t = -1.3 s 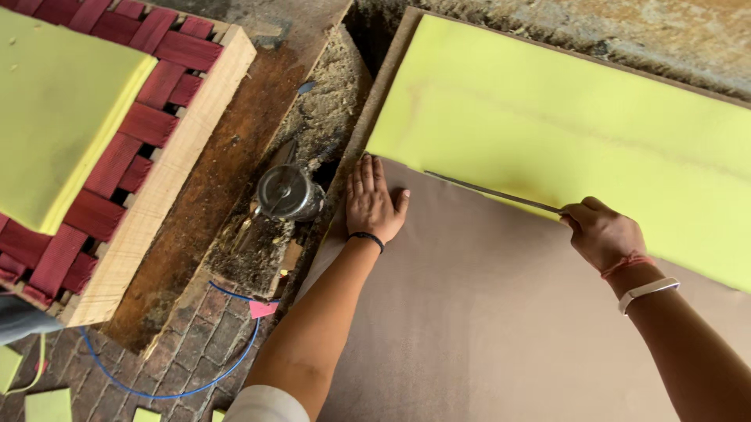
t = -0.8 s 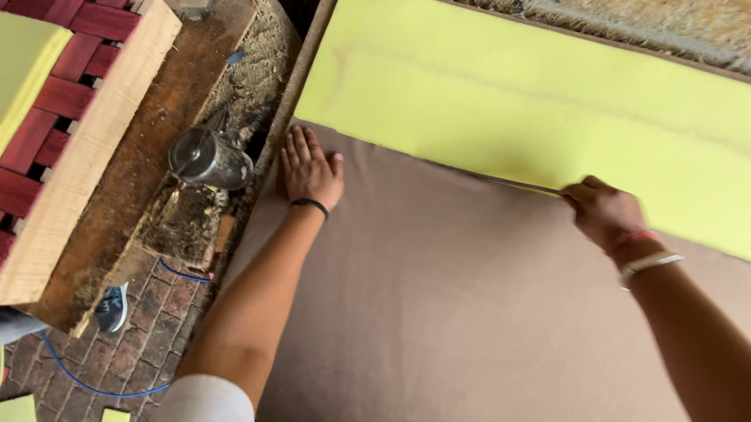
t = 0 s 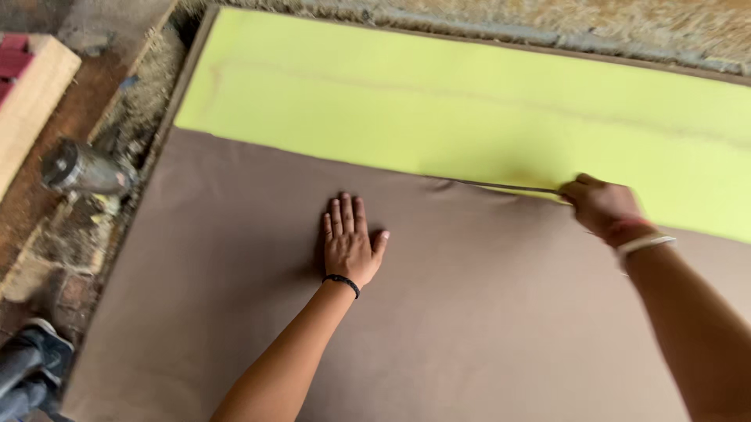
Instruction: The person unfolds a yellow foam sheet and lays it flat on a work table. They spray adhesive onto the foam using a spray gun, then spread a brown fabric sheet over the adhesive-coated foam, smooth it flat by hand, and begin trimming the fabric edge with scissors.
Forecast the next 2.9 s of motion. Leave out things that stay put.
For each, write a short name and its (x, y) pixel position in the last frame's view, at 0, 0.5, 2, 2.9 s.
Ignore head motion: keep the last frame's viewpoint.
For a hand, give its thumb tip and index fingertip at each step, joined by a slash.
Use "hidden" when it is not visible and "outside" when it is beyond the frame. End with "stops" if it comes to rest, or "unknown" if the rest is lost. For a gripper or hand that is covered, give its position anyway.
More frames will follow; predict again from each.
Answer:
long dark metal cutting blade: (499, 185) (566, 200) outside outside
left hand: (395, 234)/(363, 195) (563, 284)/(530, 234) outside outside
right hand: (557, 189)/(544, 185) (637, 210)/(628, 209) outside outside

